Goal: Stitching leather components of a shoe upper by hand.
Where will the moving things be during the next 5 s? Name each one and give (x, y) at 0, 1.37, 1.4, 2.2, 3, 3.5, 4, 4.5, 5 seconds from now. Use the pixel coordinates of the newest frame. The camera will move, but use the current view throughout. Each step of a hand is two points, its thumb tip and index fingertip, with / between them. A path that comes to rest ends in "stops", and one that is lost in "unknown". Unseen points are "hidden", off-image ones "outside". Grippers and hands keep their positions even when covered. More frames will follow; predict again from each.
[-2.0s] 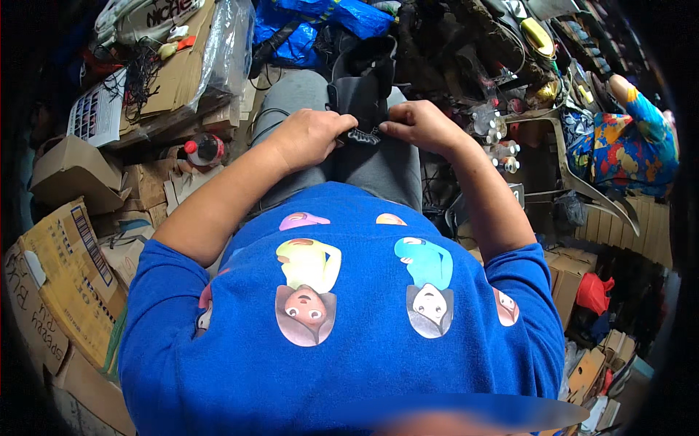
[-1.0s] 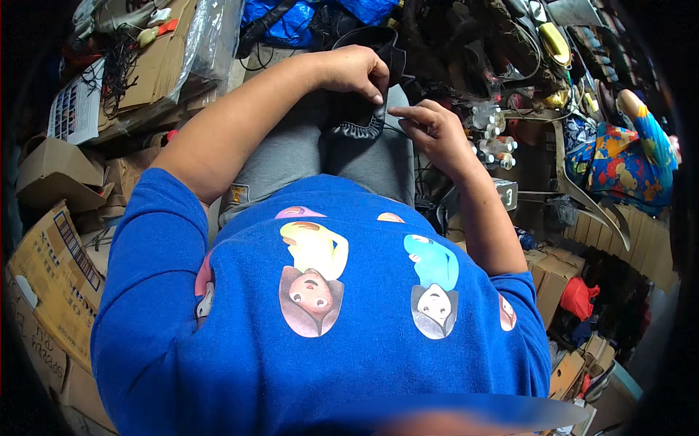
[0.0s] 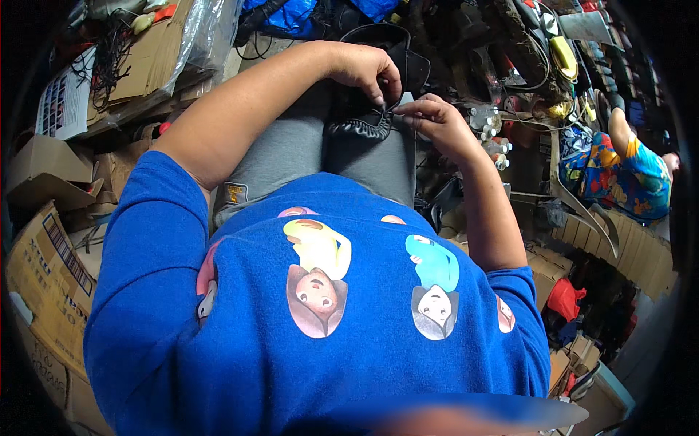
black stitching thread with needles: (391, 113) (371, 110) (371, 109) (376, 108) (380, 111) (380, 111) (381, 110) (383, 110) (392, 106)
left hand: (377, 106)/(393, 101) (340, 105)/(349, 98) (337, 102)/(344, 96) (345, 108)/(360, 102) (345, 103)/(364, 101) (349, 104)/(365, 102) (344, 111)/(361, 106) (368, 117)/(370, 103) (356, 107)/(359, 102)
right hand: (407, 122)/(399, 112) (410, 126)/(392, 112) (409, 128)/(392, 114) (408, 135)/(392, 117) (413, 122)/(392, 112) (406, 123)/(391, 111) (401, 127)/(391, 111) (392, 114)/(390, 109) (402, 114)/(409, 114)

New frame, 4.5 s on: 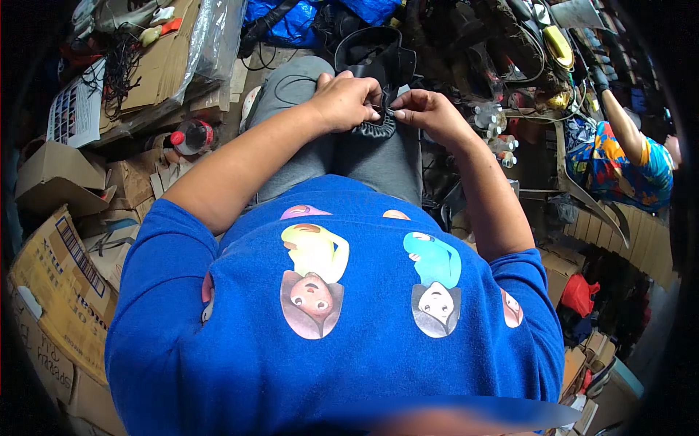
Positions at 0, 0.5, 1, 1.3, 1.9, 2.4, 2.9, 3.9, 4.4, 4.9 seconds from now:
black stitching thread with needles: (387, 111) (395, 108) (398, 117) (407, 108) (380, 114) (398, 96) (365, 106) (389, 110) (386, 107) (400, 115)
left hand: (372, 119)/(373, 106) (360, 110)/(363, 105) (367, 112)/(370, 109) (362, 118)/(366, 116) (329, 116)/(343, 110) (401, 132)/(399, 138) (190, 94)/(189, 84) (376, 110)/(388, 107) (368, 114)/(386, 110) (349, 114)/(353, 94)
right hand: (395, 115)/(393, 110) (405, 115)/(412, 114) (410, 129)/(411, 123) (441, 101)/(446, 99) (415, 119)/(413, 115) (414, 75)/(403, 77) (498, 164)/(499, 159) (406, 125)/(396, 114) (403, 120)/(397, 122) (432, 121)/(426, 129)

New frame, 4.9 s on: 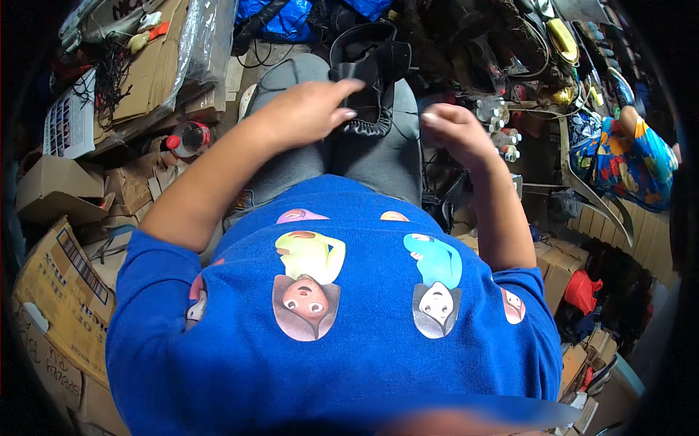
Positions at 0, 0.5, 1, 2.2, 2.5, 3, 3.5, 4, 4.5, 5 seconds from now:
black leather shoe upper: (368, 81) (368, 81) (368, 81) (364, 87) stops
black stitching thread with needles: (398, 112) (381, 74) (397, 111) (392, 114) (397, 127) (394, 119) (394, 116) stops
left hand: (345, 113)/(349, 92) (306, 18)/(296, 51) (273, 61)/(270, 47) (382, 103)/(381, 63) (385, 104)/(384, 62) (379, 95)/(377, 86) (376, 98)/(387, 91) (371, 100)/(390, 90) stops
right hand: (431, 119)/(426, 126) (425, 134)/(431, 141) (480, 118)/(463, 113) (400, 126)/(406, 123) (417, 141)/(435, 142) (418, 129)/(404, 113) (416, 120)/(404, 108) (413, 117)/(397, 108) (403, 115)/(390, 107) (412, 118)/(398, 107)

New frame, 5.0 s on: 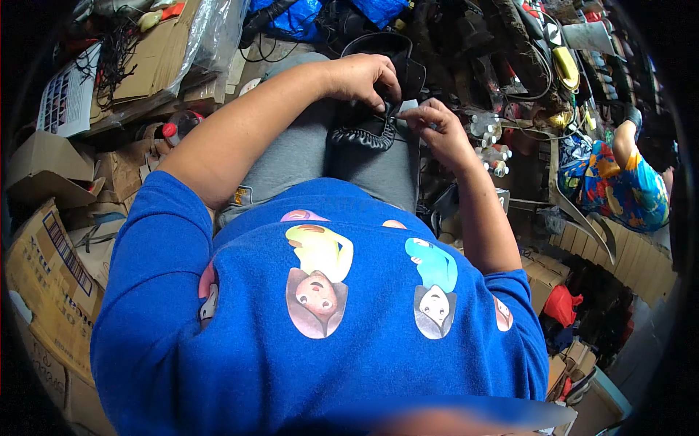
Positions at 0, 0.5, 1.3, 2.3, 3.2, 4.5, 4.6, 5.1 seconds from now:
black stitching thread with needles: (396, 120) (392, 120) (391, 119) (364, 120) (385, 116) stops
left hand: (375, 110)/(394, 100) (373, 109)/(391, 100) (373, 110)/(388, 99) (324, 115)/(337, 108) (352, 111)/(368, 106) (352, 110)/(370, 108) (353, 110)/(370, 108) (365, 119)/(370, 113)
right hand: (413, 129)/(401, 117) (412, 134)/(399, 120) (398, 127)/(392, 115) (402, 142)/(391, 124) (412, 125)/(397, 117) (409, 131)/(397, 118) (410, 131)/(397, 118) (404, 133)/(392, 120)

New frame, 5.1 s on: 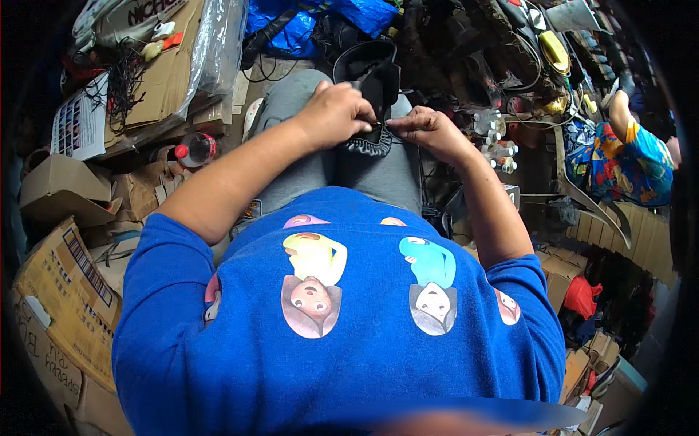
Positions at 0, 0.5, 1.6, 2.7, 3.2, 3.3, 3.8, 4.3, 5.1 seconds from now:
black stitching thread with needles: (382, 124) (385, 122) (382, 122) (394, 133) (394, 133) (400, 135) (397, 135) (404, 122) (385, 116)
left hand: (363, 127)/(368, 121) (364, 127)/(366, 118) (373, 129)/(370, 117) (369, 127)/(370, 119) (370, 128)/(371, 121) (369, 129)/(370, 120) (371, 129)/(372, 121) (370, 129)/(370, 121) (303, 101)/(305, 96)
right hand: (403, 137)/(390, 126) (398, 132)/(391, 121) (387, 124)/(391, 122) (400, 140)/(401, 132) (403, 144)/(405, 136) (416, 144)/(418, 140) (405, 143)/(407, 138) (426, 101)/(430, 94) (462, 88)/(454, 87)

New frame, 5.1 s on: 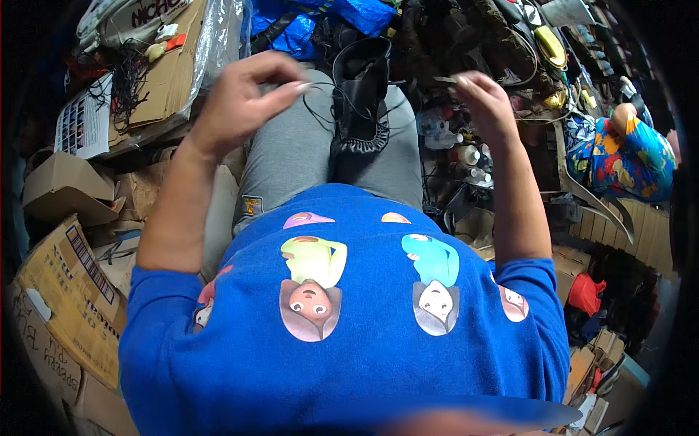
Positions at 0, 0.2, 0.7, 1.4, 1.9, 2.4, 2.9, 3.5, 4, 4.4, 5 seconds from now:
black stitching thread with needles: (382, 112) (383, 105) (366, 129) (387, 122) (386, 123) (379, 112) (377, 117) (367, 113) (407, 125) (405, 144) (403, 143)
left hand: (302, 98)/(303, 93) (393, 144)/(386, 148) (213, 115)/(213, 98) (376, 114)/(380, 75) (373, 121)/(382, 116) (365, 118)/(378, 108) (311, 139)/(313, 128) (282, 49)/(274, 79) (409, 65)/(373, 48) (380, 99)/(389, 88) (381, 102)/(386, 94)
right hand: (458, 83)/(451, 83) (416, 78)/(406, 88) (485, 170)/(481, 162) (397, 122)/(393, 116) (399, 132)/(392, 124) (398, 126)/(392, 126) (512, 124)/(493, 114) (433, 156)/(439, 161) (459, 141)/(448, 138) (444, 126)/(435, 125) (418, 149)/(428, 155)

